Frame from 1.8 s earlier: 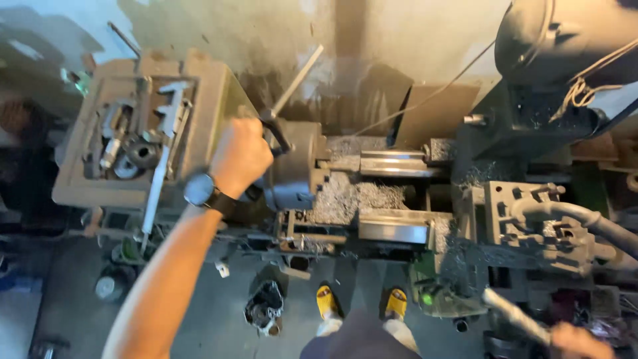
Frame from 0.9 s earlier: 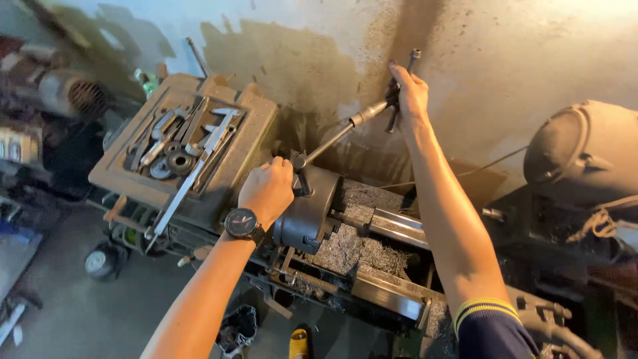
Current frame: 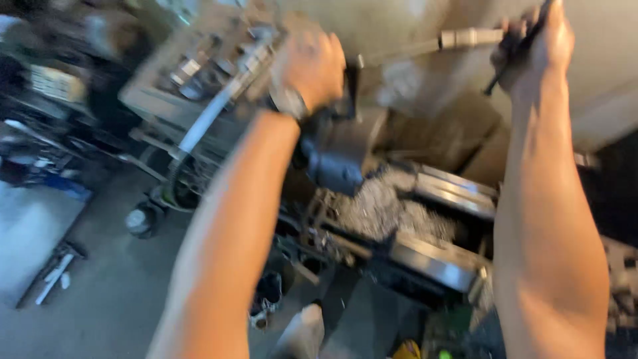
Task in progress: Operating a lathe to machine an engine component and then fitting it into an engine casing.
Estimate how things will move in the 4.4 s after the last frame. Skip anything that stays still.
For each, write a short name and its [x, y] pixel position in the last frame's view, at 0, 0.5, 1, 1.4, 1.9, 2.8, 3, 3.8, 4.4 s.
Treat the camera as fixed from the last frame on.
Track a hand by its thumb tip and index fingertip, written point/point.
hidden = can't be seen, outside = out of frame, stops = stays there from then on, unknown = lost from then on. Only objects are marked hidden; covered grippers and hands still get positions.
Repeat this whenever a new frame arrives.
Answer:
long-handled chuck key: [353, 68] [376, 121] [345, 121] [296, 222] [312, 141] [340, 139] [341, 138] [360, 125] [330, 164]
T-handle socket wrench: [493, 38] [512, 116] [399, 272] [388, 319] [382, 328] [452, 194] [446, 195] [473, 201] [430, 283]
round lathe chuck: [344, 150] [344, 150] [337, 172] [326, 174] [326, 174] [326, 174] [326, 174] [326, 174] [339, 194]
left hand: [335, 63]/[329, 45] [355, 129]/[352, 113] [356, 131]/[339, 126] [302, 228]/[294, 217] [324, 147]/[308, 150] [350, 136]/[341, 127] [347, 143]/[339, 124] [376, 144]/[356, 107] [338, 166]/[322, 161]
right hand: [573, 7]/[542, 44] [546, 103]/[546, 122] [410, 275]/[407, 277] [398, 326]/[394, 323] [392, 333]/[389, 330] [489, 191]/[473, 197] [476, 183]/[462, 189] [546, 232]/[502, 226] [449, 286]/[450, 292]

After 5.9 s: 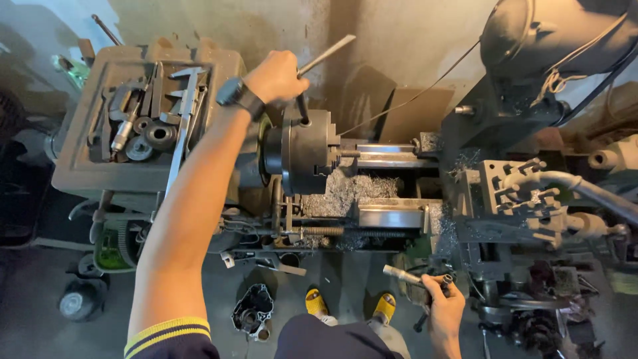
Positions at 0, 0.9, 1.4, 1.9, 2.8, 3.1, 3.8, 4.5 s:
long-handled chuck key: [298, 78] [283, 107] [291, 98] [321, 94] [306, 118] [260, 238] hidden hidden
T-handle socket wrench: [417, 280] [412, 111] [399, 94] [437, 94] [412, 122] [368, 261] [369, 307] [380, 331]
left hand: [305, 82]/[289, 80] [287, 107]/[275, 103] [317, 118]/[285, 91] [334, 100]/[296, 85] [304, 124]/[294, 113] [264, 249]/[273, 231] [310, 253]/[307, 255] [367, 341]/[369, 325]
right hand: [428, 278]/[428, 283] [437, 96]/[435, 115] [441, 74]/[420, 83] [480, 66]/[467, 84] [426, 111]/[431, 125] [380, 251]/[381, 259] [374, 300]/[375, 307] [385, 332]/[378, 327]

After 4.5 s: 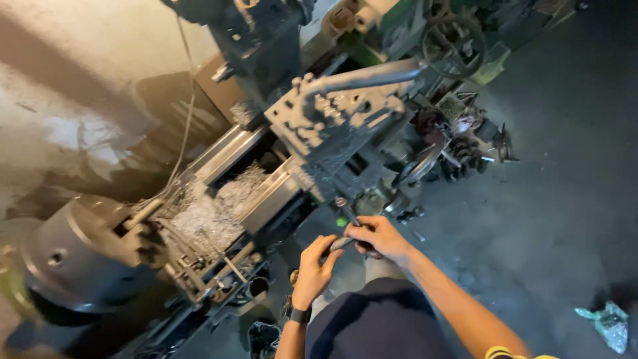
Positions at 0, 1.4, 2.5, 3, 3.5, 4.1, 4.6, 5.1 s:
left hand: [340, 252]/[336, 238] [263, 331]/[255, 327] outside outside outside outside outside outside

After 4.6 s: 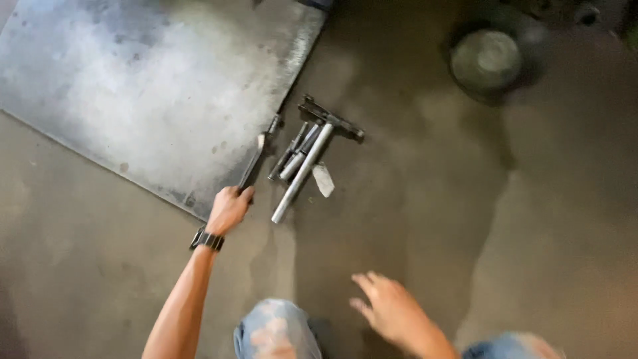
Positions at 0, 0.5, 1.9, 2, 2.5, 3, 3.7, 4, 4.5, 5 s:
adjustable wrench: [255, 163] [436, 346] hidden hidden hidden hidden hidden hidden hidden hidden
left hand: [252, 188]/[248, 206] outside unknown
right hand: [353, 303]/[356, 277] outside unknown

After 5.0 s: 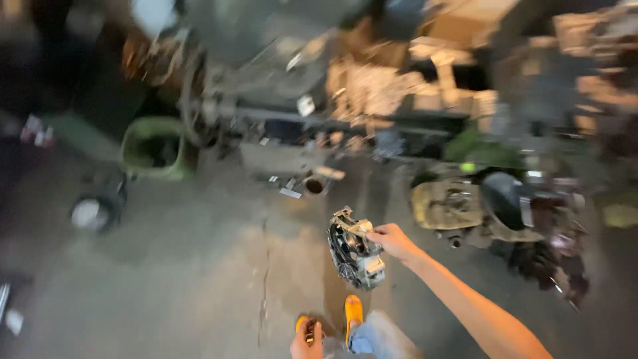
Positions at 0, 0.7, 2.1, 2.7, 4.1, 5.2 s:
aluminium engine casing: [355, 249] outside outside outside outside outside
left hand: [319, 323]/[314, 317] [398, 194]/[393, 190] outside outside outside outside
right hand: [368, 234]/[366, 238] outside/[512, 5] outside outside outside [486, 1]/outside

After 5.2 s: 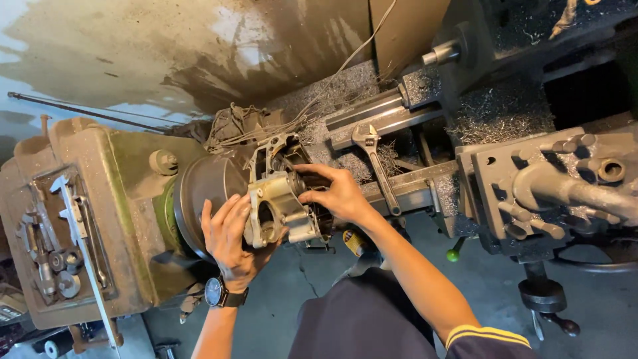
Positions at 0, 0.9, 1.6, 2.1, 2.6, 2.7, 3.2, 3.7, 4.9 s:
aluminium engine casing: [282, 192] [289, 202] [287, 202] [290, 201] [287, 203] [285, 202] [310, 159] [324, 147] [316, 133]
left hand: [283, 228]/[246, 204] [286, 241]/[247, 218] [287, 236]/[245, 214] [290, 236]/[248, 217] [288, 237]/[246, 218] [286, 237]/[243, 217] [305, 204]/[276, 161] [303, 187]/[285, 143] [322, 173]/[318, 140]
right hand: [302, 199]/[297, 166] [297, 205]/[293, 172] [296, 210]/[288, 175] [298, 211]/[289, 170] [296, 210]/[286, 173] [295, 209]/[285, 174] [335, 160]/[327, 135] [348, 147]/[342, 130] [97, 181]/[72, 152]

